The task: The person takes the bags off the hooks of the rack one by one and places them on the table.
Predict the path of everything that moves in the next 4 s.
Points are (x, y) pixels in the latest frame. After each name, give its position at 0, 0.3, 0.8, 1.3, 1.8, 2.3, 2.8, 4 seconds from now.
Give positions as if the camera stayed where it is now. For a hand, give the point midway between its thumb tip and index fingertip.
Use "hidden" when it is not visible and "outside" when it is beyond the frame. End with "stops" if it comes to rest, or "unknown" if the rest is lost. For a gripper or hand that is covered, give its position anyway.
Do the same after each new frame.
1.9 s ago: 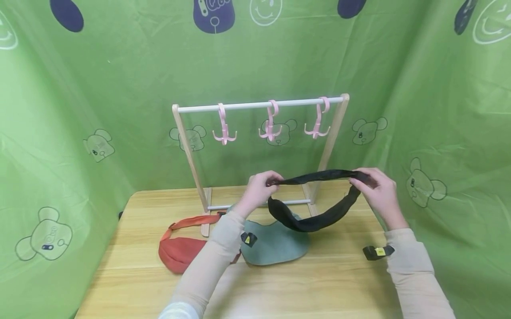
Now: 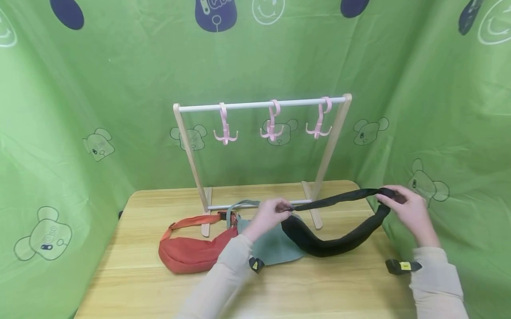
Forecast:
black waist bag: (332, 245) (338, 256) (338, 252) (336, 247) (333, 243) (331, 241) stops
left hand: (304, 209) (310, 218) (312, 216) (310, 208) (307, 202) (306, 200) (305, 201) (308, 207)
right hand: (391, 192) (394, 198) (392, 198) (388, 194) (380, 191) (374, 190) (369, 191) (366, 202)

